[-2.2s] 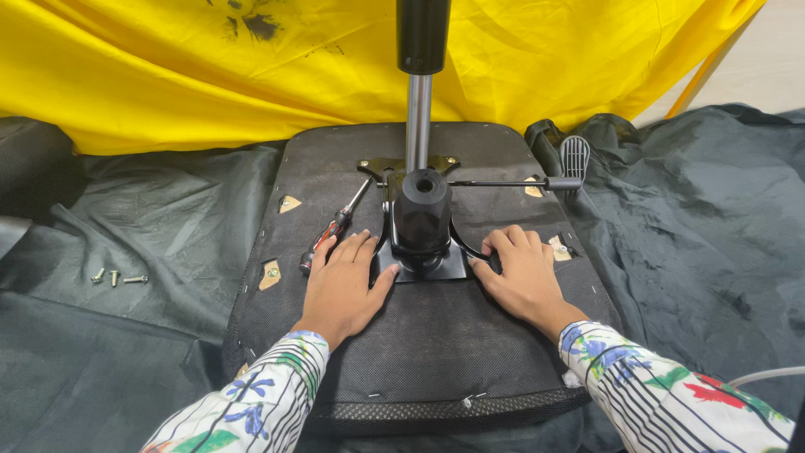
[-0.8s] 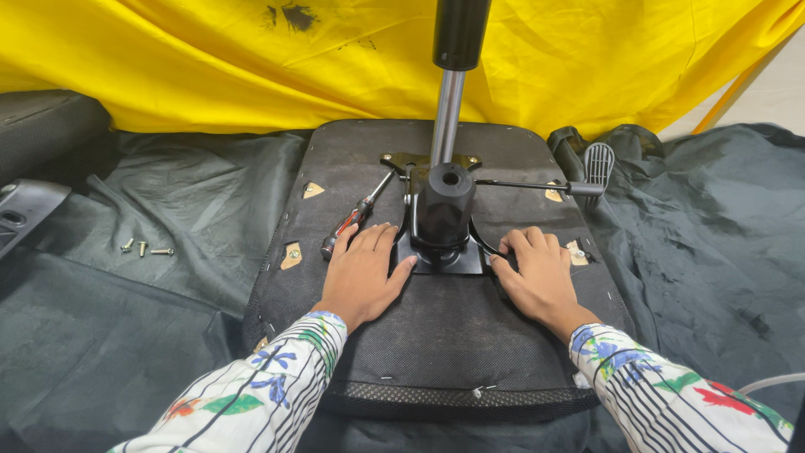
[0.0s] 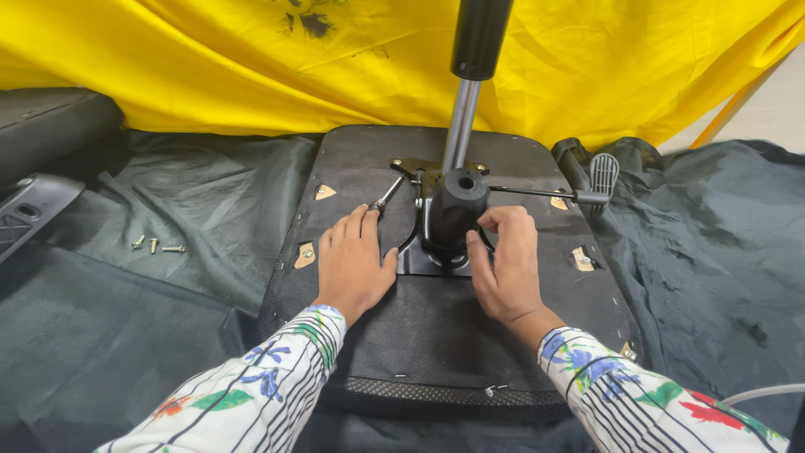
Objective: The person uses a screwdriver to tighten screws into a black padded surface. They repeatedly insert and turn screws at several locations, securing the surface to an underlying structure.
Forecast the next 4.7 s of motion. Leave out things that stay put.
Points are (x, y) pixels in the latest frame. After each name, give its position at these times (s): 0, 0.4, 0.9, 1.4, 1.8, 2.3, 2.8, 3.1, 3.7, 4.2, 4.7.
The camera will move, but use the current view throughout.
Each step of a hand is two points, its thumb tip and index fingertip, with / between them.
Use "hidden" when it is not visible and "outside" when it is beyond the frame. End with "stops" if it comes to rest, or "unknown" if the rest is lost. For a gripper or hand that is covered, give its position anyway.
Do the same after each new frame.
red and black screwdriver: (376, 208) (364, 215) (358, 228) (356, 222) (384, 178) (367, 162) (344, 141) (337, 140) (325, 132) (325, 131) (315, 128)
left hand: (393, 253)/(372, 211) (362, 249)/(355, 216) (364, 242)/(354, 214) (373, 233)/(359, 196) (340, 216)/(329, 192) (338, 217)/(328, 197) (338, 210)/(330, 189) (339, 210)/(333, 189) (339, 214)/(327, 186) stops
right hand: (473, 236)/(484, 221) (397, 257)/(399, 235) (374, 263)/(364, 206) (376, 239)/(366, 199) (364, 182)/(377, 165) (370, 145)/(384, 151) (337, 126)/(358, 131) (330, 125)/(353, 124) (323, 110)/(342, 87) (336, 89)/(355, 85) (317, 90)/(334, 90)

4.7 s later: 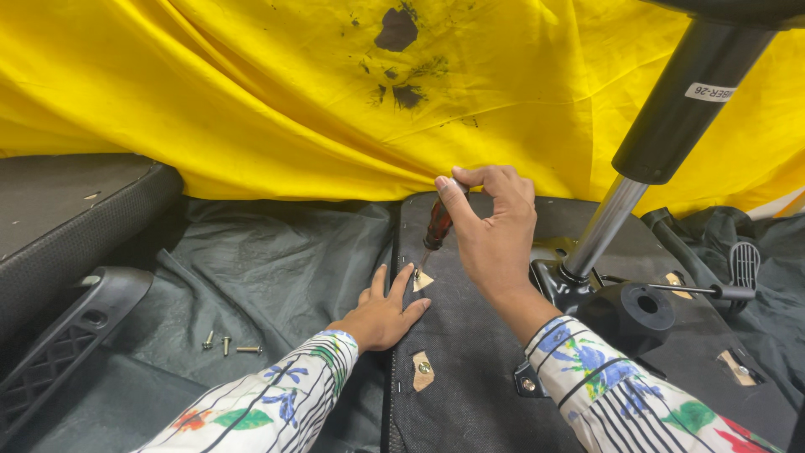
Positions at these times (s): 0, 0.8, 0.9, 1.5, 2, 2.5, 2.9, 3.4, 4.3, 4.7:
right hand: (443, 185)/(457, 182) (449, 180)/(453, 166) (453, 177)/(453, 163) (448, 180)/(454, 161) (446, 173)/(457, 169) (436, 176)/(427, 162) (439, 172)/(434, 157) (455, 170)/(455, 155) (476, 181)/(464, 161) (475, 180)/(476, 155)

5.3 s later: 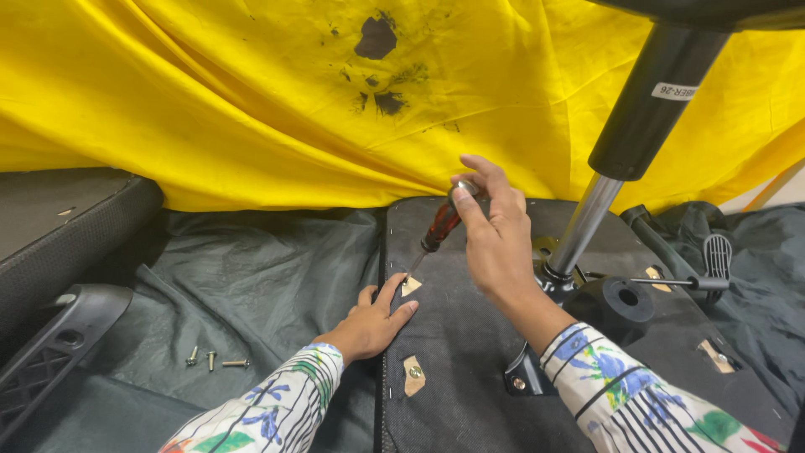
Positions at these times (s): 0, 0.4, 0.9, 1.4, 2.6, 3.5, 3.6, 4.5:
red and black screwdriver: (439, 230) (438, 231) (430, 232) (434, 232) (433, 233) (419, 234) stops
left hand: (414, 304)/(401, 274) (413, 305)/(401, 275) (415, 308)/(401, 275) (412, 311)/(400, 276) (403, 288)/(399, 272) stops
right hand: (461, 192)/(466, 162) (459, 192)/(458, 178) (436, 191)/(438, 171) (448, 190)/(444, 169) (442, 196)/(449, 182) (430, 201)/(411, 182) (425, 202)/(414, 183) (416, 189)/(427, 178)

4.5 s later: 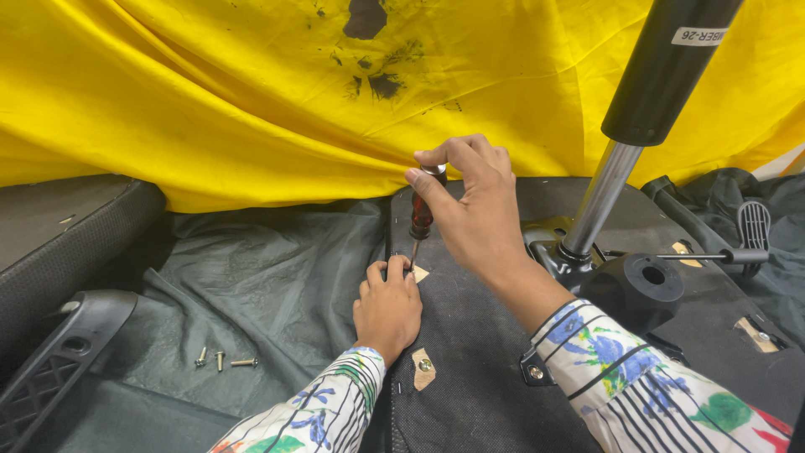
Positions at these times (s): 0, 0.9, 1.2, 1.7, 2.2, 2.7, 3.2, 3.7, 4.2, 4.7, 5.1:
right hand: (414, 177)/(425, 164) (444, 169)/(433, 149) (424, 179)/(422, 156) (407, 184)/(409, 159) (420, 176)/(422, 152) (422, 180)/(431, 159) (449, 172)/(434, 149) (438, 180)/(422, 162) (433, 175)/(423, 154) stops

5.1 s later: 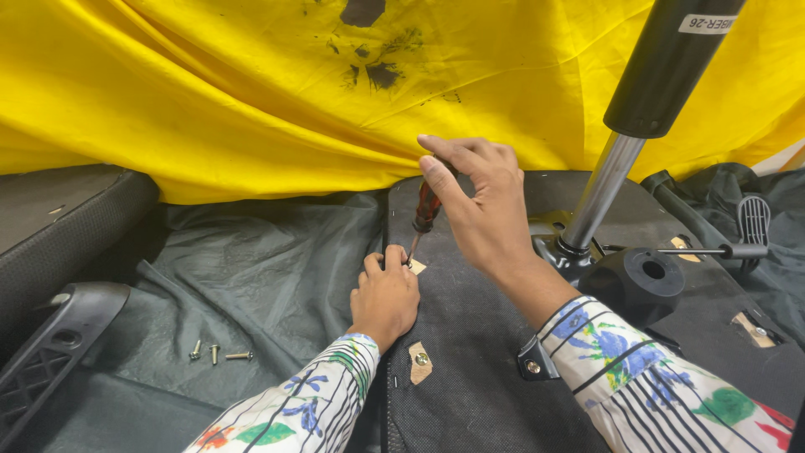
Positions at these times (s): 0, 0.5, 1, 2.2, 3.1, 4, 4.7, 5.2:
red and black screwdriver: (425, 213) (425, 210) (412, 212) (409, 215) (429, 214) (426, 215) stops
right hand: (427, 168)/(425, 143) (433, 163)/(421, 141) (416, 167)/(402, 141) (407, 174)/(394, 163) (425, 166)/(422, 148) (432, 174)/(431, 159) (430, 166)/(422, 145) (417, 173)/(421, 154)

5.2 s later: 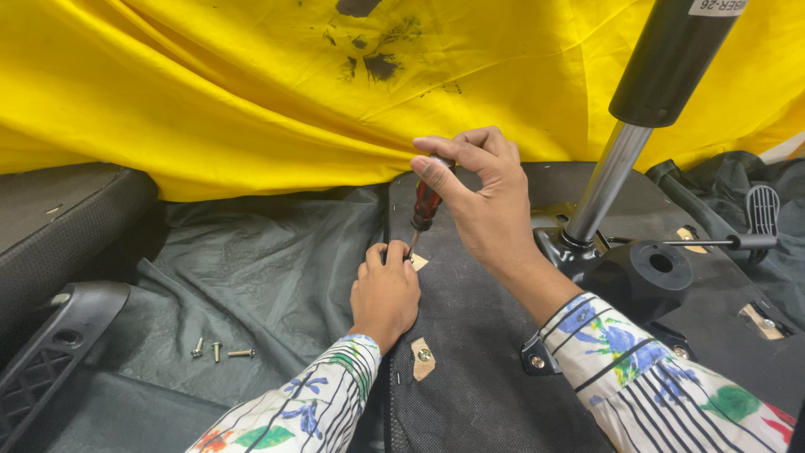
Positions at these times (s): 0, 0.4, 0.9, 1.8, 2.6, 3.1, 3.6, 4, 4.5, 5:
red and black screwdriver: (425, 209) (428, 205) (420, 209) (426, 208) (410, 216) (422, 203) (415, 206) (419, 209) (431, 207) (426, 207)
right hand: (420, 167)/(423, 148) (448, 152)/(433, 142) (425, 163)/(424, 136) (444, 163)/(429, 146) (416, 177)/(397, 160) (436, 159)/(428, 126) (421, 158)/(414, 133) (416, 166)/(425, 148) (441, 158)/(440, 140) (432, 158)/(431, 137)

